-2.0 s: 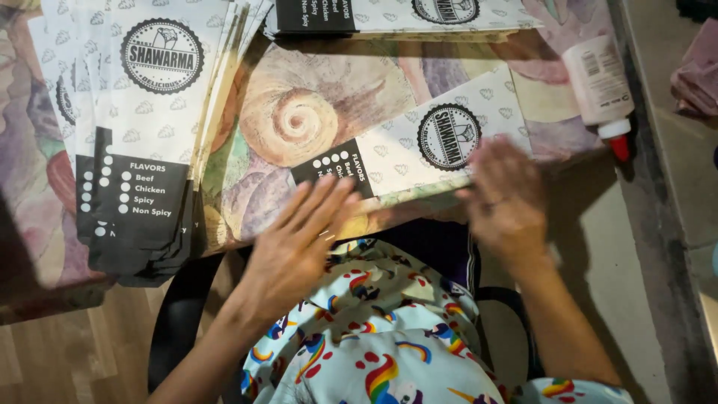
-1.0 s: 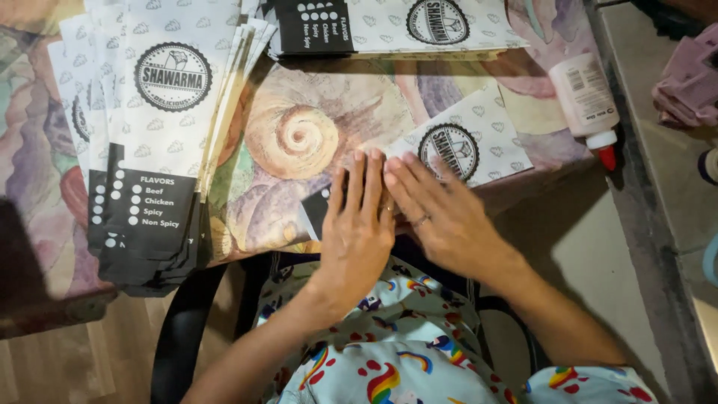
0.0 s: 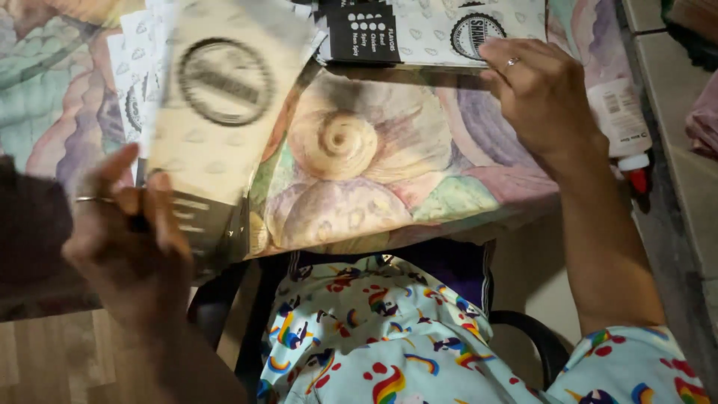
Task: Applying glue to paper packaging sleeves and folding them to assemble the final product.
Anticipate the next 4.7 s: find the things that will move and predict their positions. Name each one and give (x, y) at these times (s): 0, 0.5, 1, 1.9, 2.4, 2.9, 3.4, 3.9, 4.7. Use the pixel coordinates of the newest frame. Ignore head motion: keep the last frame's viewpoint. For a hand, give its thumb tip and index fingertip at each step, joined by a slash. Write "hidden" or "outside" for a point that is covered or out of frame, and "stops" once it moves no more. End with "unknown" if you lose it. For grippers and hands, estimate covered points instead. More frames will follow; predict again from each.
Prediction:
printed shawarma paper sleeve: (215, 118) (235, 137) stops
printed shawarma paper sleeve: (440, 36) (448, 137) (444, 174) (443, 169) stops
left hand: (151, 173)/(133, 153) (287, 193)/(294, 168) (419, 226)/(415, 216) (405, 217)/(408, 212) (406, 219)/(409, 213) (405, 219)/(406, 212) (402, 227)/(405, 215) (405, 194)/(394, 156) (336, 231)/(318, 191)
right hand: (483, 80)/(480, 49) (513, 158)/(495, 150) (481, 198)/(473, 192) (478, 194)/(475, 192) (482, 194)/(478, 193) (481, 192)/(478, 191) (418, 200)/(420, 200) (436, 211)/(439, 137) (480, 176)/(512, 104)

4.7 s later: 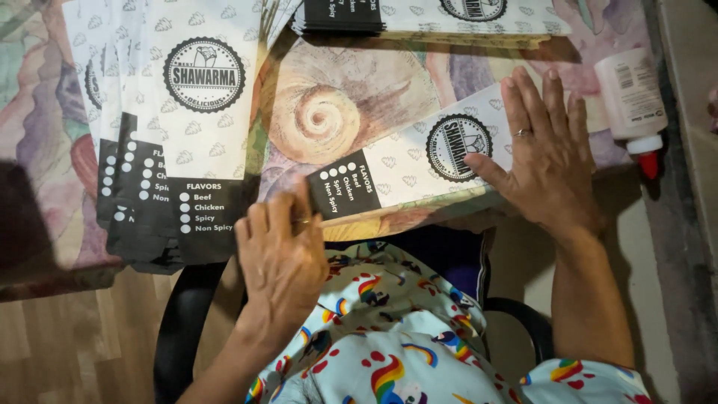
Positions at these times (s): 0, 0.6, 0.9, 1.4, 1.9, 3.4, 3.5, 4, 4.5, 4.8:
white glue bottle with red tip: (633, 102) (633, 102) (633, 102) (633, 102) (628, 105) (630, 162) (605, 163) (453, 201) (372, 201) (618, 113)
left hand: (318, 218)/(297, 176) (365, 199)/(343, 146) (294, 220)/(286, 164) (375, 215)/(385, 187) (381, 181)/(377, 198) (364, 150)/(354, 157) (365, 149)/(353, 156) (353, 142)/(355, 145) (361, 144)/(362, 148) (372, 179)/(368, 180)
right hand: (471, 161)/(510, 80) (471, 164)/(511, 80) (511, 134)/(524, 85) (570, 123)/(566, 102) (606, 125)/(647, 110) (609, 166)/(648, 153) (591, 172)/(651, 164) (432, 219)/(454, 186) (342, 228)/(365, 192) (637, 114)/(694, 74)

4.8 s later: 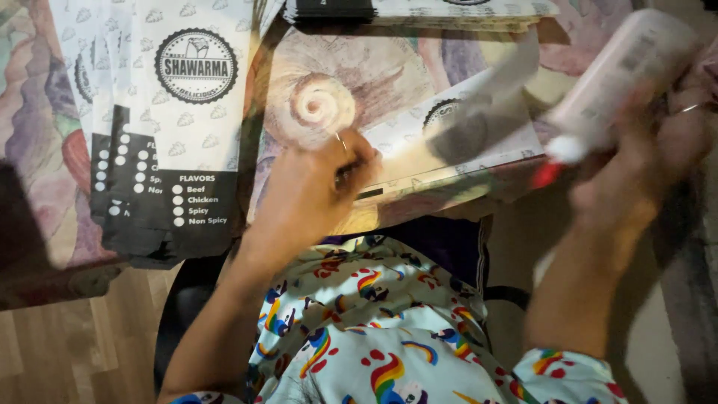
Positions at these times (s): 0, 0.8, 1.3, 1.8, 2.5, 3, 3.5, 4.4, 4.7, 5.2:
printed shawarma paper sleeve: (421, 146) (425, 139) (424, 137) (361, 84) (181, 114) stops
printed shawarma paper sleeve: (417, 6) (417, 6) (417, 6) (417, 6) outside (422, 143) (422, 144) (424, 142) stops
left hand: (371, 165)/(367, 166) (334, 216)/(374, 191) (396, 206)/(389, 163) (264, 142)/(255, 120) (196, 123)/(157, 107) (394, 187)/(391, 173) (392, 190)/(394, 181) (378, 188)/(390, 179) (391, 190)/(394, 184) (395, 181)/(397, 180)
right hand: (629, 88)/(683, 45) (454, 174)/(473, 145) (491, 174)/(513, 133) (547, 47)/(546, 43) (479, 13)/(478, 4) (455, 174)/(453, 155) (475, 175)/(471, 167) (477, 169)/(476, 162) (485, 171)/(483, 165) (491, 166)/(491, 166)

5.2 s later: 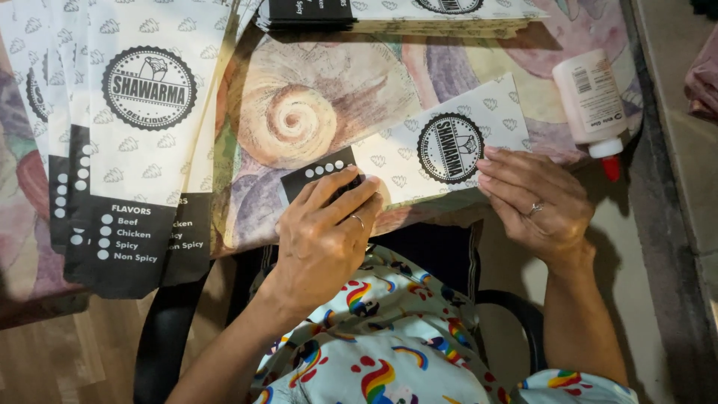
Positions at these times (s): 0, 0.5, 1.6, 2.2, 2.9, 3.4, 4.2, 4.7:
white glue bottle with red tip: (590, 104) (590, 104) (626, 100) (659, 157) (608, 166) (624, 161) (646, 159) (649, 158)
printed shawarma paper sleeve: (408, 155) (410, 153) (419, 169) (426, 161) (418, 156) (421, 165) (423, 159) (417, 160)
left hand: (378, 200)/(380, 199) (363, 199)/(375, 192) (356, 195)/(363, 204) (353, 156)/(353, 157) (336, 142)/(335, 147) (337, 143)/(338, 151) (332, 114)/(328, 120) (327, 112)/(322, 119)
right hand: (478, 180)/(478, 181) (482, 179)/(481, 177) (598, 123)/(648, 99) (652, 171)/outside (601, 183)/(657, 154) (614, 166)/(689, 139) (637, 167)/(717, 134) (638, 158)/(710, 139)

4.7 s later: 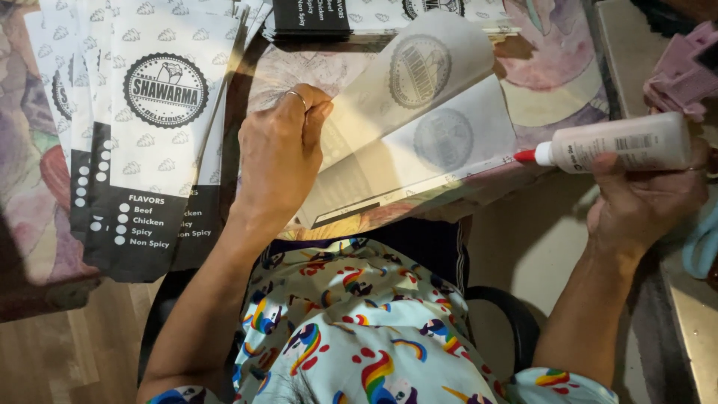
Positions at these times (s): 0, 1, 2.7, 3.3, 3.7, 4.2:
white glue bottle with red tip: (611, 147) (436, 185) (583, 91) stops
left hand: (323, 104)/(318, 111) (331, 109)/(326, 107) (381, 196)/(384, 191) (332, 221)/(342, 202) (353, 205)/(338, 201) (413, 198)/(383, 133)
right hand: (603, 148)/(663, 130) (432, 201)/(463, 170) (460, 163)/(445, 167) (397, 195)/(403, 155) (468, 172)/(474, 142) (439, 127)/(454, 68)

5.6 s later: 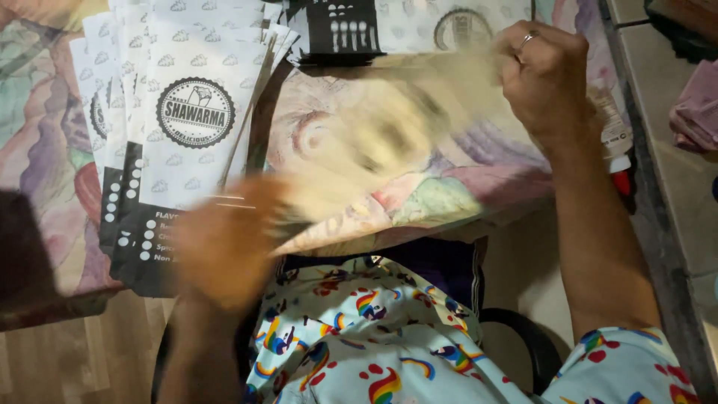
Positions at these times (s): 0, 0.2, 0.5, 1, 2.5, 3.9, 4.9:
white glue bottle with red tip: (613, 129) (613, 129) (613, 129) (613, 129) (600, 178) (394, 209) (574, 115)
printed shawarma paper sleeve: (365, 140) (168, 100) (177, 127) stops
printed shawarma paper sleeve: (415, 27) (420, 29) (428, 46) (419, 162) (430, 165) (419, 156) (422, 167)
left hand: (240, 219)/(254, 191) (109, 148)/(110, 144) (139, 155)/(95, 154) (401, 204)/(396, 190) (378, 161)/(368, 165) (348, 160)/(363, 163) (386, 207)/(393, 208)
right hand: (486, 47)/(490, 44) (492, 48)/(487, 33) (492, 58)/(494, 60) (481, 193)/(462, 187) (582, 187)/(637, 170) (375, 235)/(401, 198) (581, 132)/(587, 129)

